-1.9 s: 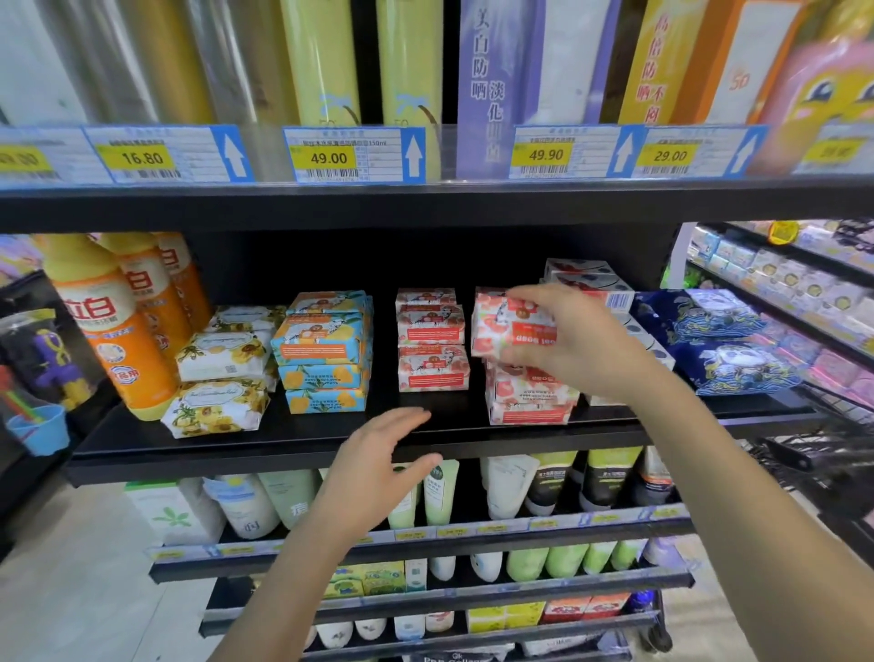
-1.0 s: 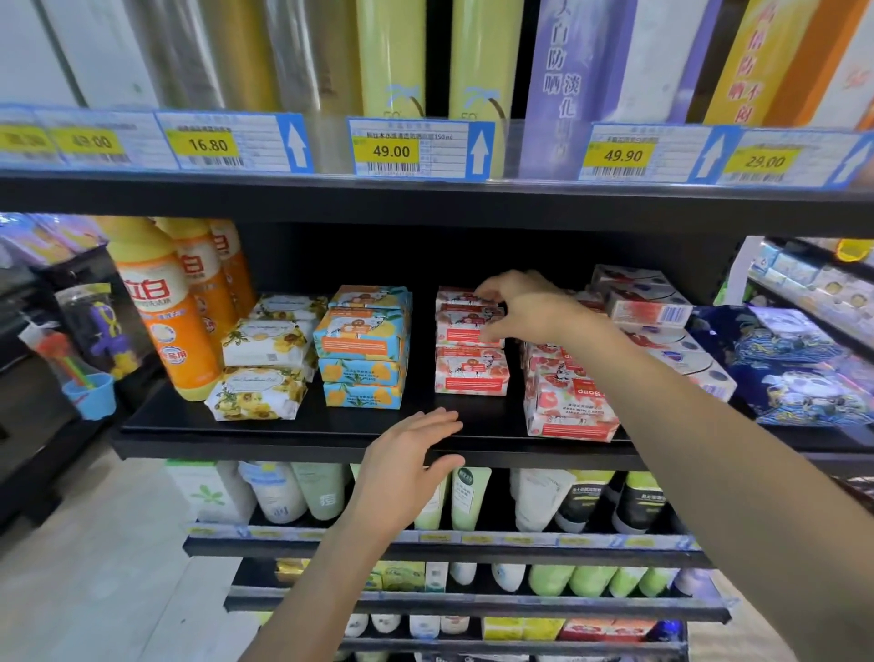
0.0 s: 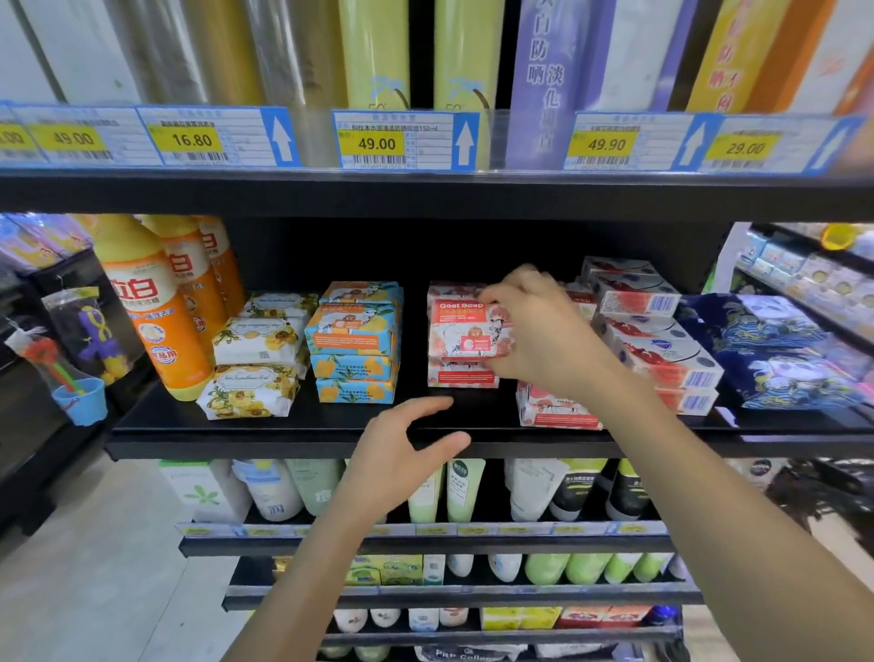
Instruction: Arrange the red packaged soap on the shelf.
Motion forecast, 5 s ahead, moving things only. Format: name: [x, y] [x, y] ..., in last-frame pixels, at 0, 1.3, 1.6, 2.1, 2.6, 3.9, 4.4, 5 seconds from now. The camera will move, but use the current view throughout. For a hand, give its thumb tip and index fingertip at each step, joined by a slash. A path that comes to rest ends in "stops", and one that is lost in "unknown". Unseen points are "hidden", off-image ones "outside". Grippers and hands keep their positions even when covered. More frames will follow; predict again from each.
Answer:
red and white goat soap box: [470, 329] [465, 415] [470, 407] [469, 407] [464, 407] [462, 409] [467, 417] [467, 418]
left hand: [464, 435]/[453, 395] [420, 413]/[443, 398] [418, 407]/[446, 406] [429, 417]/[436, 389] [418, 395]/[448, 397] [415, 396]/[445, 398] [434, 417]/[437, 392] [429, 402]/[425, 378]
right hand: [491, 362]/[484, 294] [497, 419]/[503, 381] [499, 432]/[511, 382] [510, 410]/[505, 390] [493, 434]/[500, 373] [492, 427]/[496, 383] [506, 410]/[502, 389] [492, 440]/[499, 390]

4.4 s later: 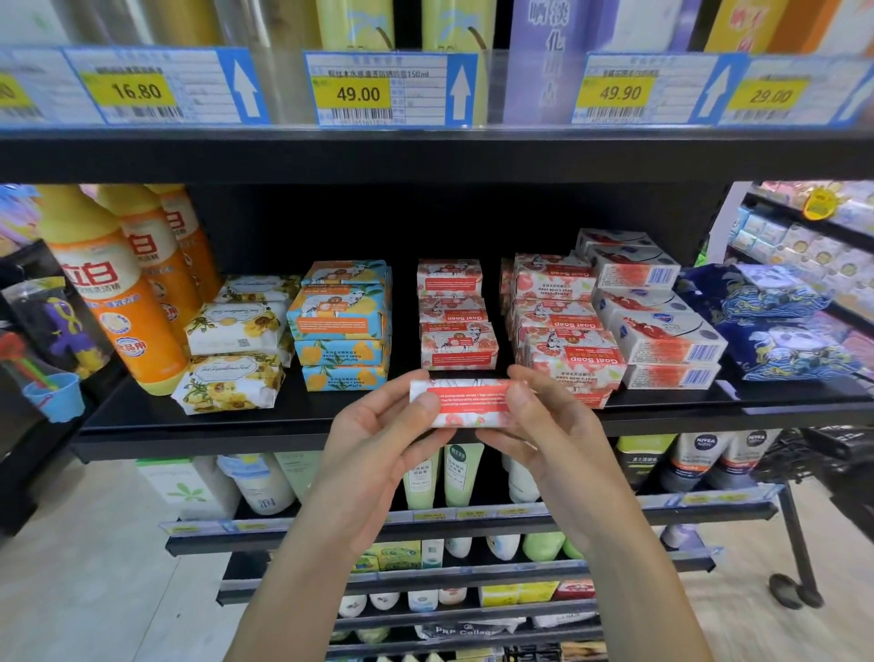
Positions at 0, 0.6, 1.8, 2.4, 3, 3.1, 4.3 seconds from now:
red and white goat soap box: [468, 403] [468, 404] [524, 335] [562, 296] [568, 304] stops
red and white goat soap box: [457, 344] [457, 344] [457, 344] [457, 344] [457, 344] [451, 345] [453, 385]
left hand: [434, 404]/[434, 377] [428, 389]/[420, 363] [447, 409]/[438, 367] [441, 434]/[430, 389] [441, 431]/[432, 383] [441, 430]/[430, 382] [430, 389]/[430, 366]
right hand: [511, 395]/[503, 371] [496, 426]/[501, 372] [508, 370]/[513, 283] [551, 325]/[552, 268] [450, 363]/[443, 304] [452, 369]/[452, 321] [453, 413]/[442, 340]

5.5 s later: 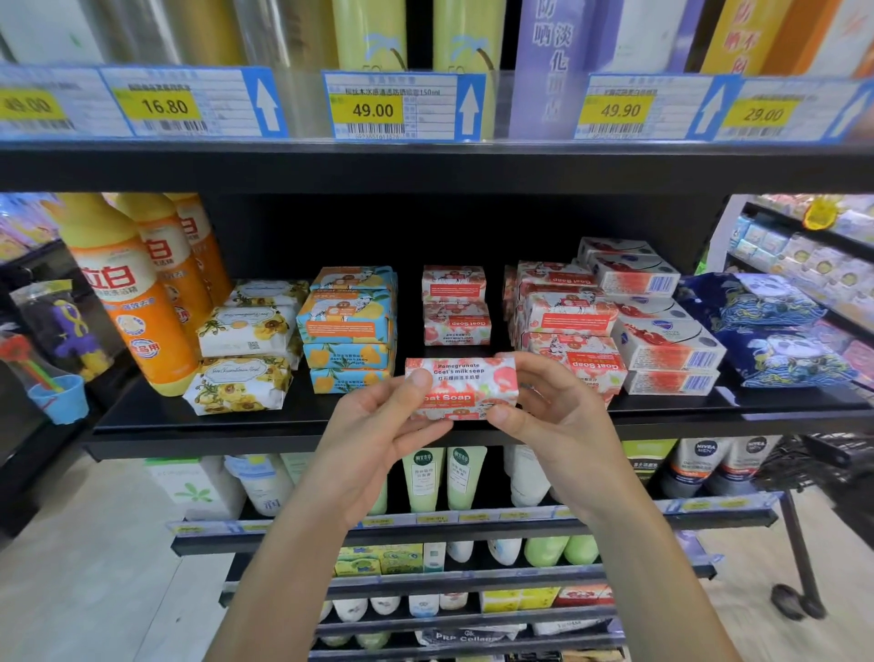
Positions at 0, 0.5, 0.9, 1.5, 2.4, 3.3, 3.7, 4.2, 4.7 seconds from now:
red and white goat soap box: [462, 386] [463, 383] [457, 386] [455, 384] [460, 393] [460, 396] [458, 400] [474, 394] [544, 354]
left hand: [423, 381]/[443, 387] [430, 386]/[433, 368] [426, 381]/[421, 350] [424, 388]/[431, 368] [413, 375]/[442, 379] [426, 390]/[425, 356] [417, 386]/[433, 389] [435, 390]/[435, 372] [457, 409]/[447, 368]
right hand: [491, 416]/[497, 367] [504, 383]/[485, 371] [486, 406]/[489, 352] [484, 397]/[488, 351] [491, 412]/[492, 361] [491, 393]/[476, 380] [482, 431]/[486, 370] [460, 439]/[471, 346] [529, 392]/[535, 304]

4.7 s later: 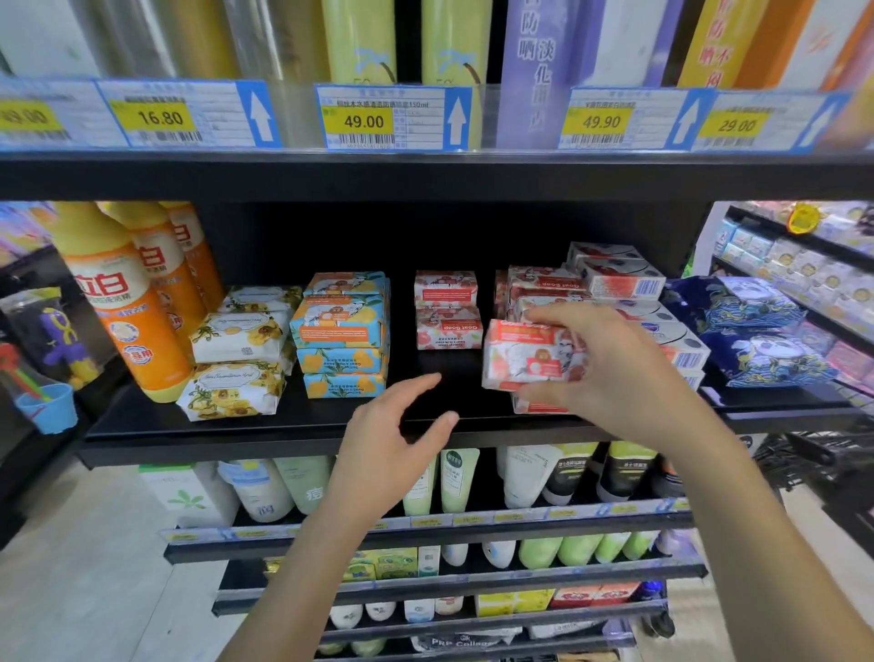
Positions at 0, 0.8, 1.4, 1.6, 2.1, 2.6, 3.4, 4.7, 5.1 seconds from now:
red and white goat soap box: [533, 356] [563, 347] stops
red and white goat soap box: [445, 288] [445, 288] [445, 288] [438, 285] [439, 278] [452, 351] [456, 430] [463, 439] [466, 439]
left hand: [449, 412]/[439, 371] [445, 433]/[432, 396] [445, 431]/[431, 391] [446, 433]/[432, 393] [451, 433]/[436, 393] [418, 380]/[408, 363] [419, 428]/[415, 393] [426, 434]/[423, 406] [413, 414]/[433, 407]
right hand: [519, 394]/[524, 308] [553, 368]/[546, 326] [454, 312]/[445, 262] [463, 313]/[457, 279] [457, 292]/[461, 265] [483, 391]/[473, 311] [488, 424]/[486, 399] [498, 422]/[481, 413] [497, 450]/[497, 391]

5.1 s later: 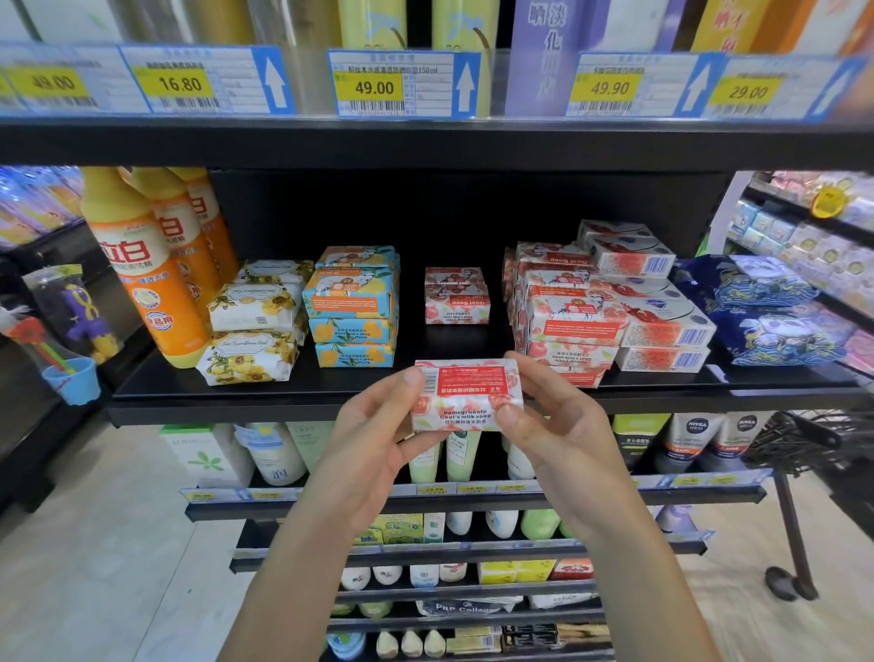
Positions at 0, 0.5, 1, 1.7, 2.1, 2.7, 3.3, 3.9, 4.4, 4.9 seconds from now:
red and white goat soap box: [467, 394] [470, 397] [468, 398] [471, 392] [475, 398] [471, 397] [497, 377] [576, 246] [568, 256] [568, 256]
left hand: [420, 377]/[439, 374] [436, 397]/[440, 376] [435, 400]/[431, 357] [436, 397]/[438, 376] [447, 400]/[440, 368] [435, 390]/[453, 384] [443, 369]/[466, 359] [444, 407]/[439, 369] [442, 409]/[438, 373] [435, 409]/[428, 372]
right hand: [499, 413]/[501, 359] [507, 391]/[499, 369] [504, 399]/[501, 366] [522, 385]/[495, 376] [511, 393]/[497, 382] [498, 433]/[502, 362] [476, 419]/[484, 329] [566, 265]/[572, 217] [561, 270]/[560, 231] [468, 298]/[455, 243]

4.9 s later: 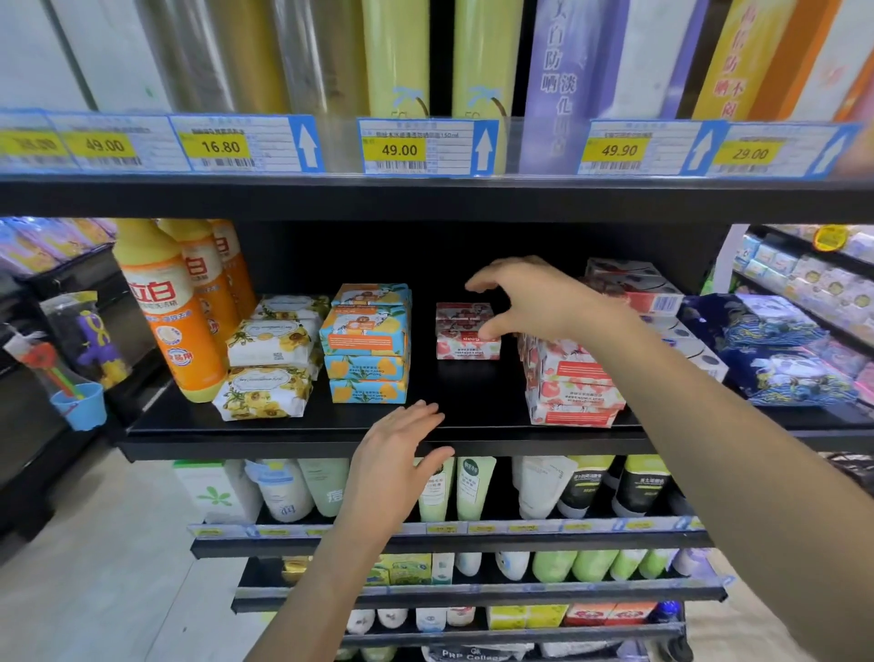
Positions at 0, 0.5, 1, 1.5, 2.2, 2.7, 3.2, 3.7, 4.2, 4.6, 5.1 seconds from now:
red and white goat soap box: [467, 340] [466, 340] [463, 348] [453, 357] [473, 415] [472, 417] [482, 407] [471, 398] [474, 404] [474, 408] [476, 415]
left hand: [448, 447]/[441, 409] [444, 447]/[436, 406] [446, 452]/[437, 411] [446, 448]/[437, 408] [436, 422]/[440, 396] [437, 422]/[435, 393] [443, 397]/[454, 402] [437, 394]/[445, 386] [437, 409]/[434, 367] [433, 400]/[455, 400] [446, 411]/[449, 389]
right hand: [482, 337]/[469, 283] [477, 351]/[468, 313] [478, 370]/[481, 333] [468, 363]/[479, 334] [490, 450]/[474, 375] [506, 415]/[504, 385] [510, 427]/[518, 382] [502, 412]/[503, 378] [498, 416]/[499, 381] [498, 443]/[508, 373] [511, 412]/[498, 390]

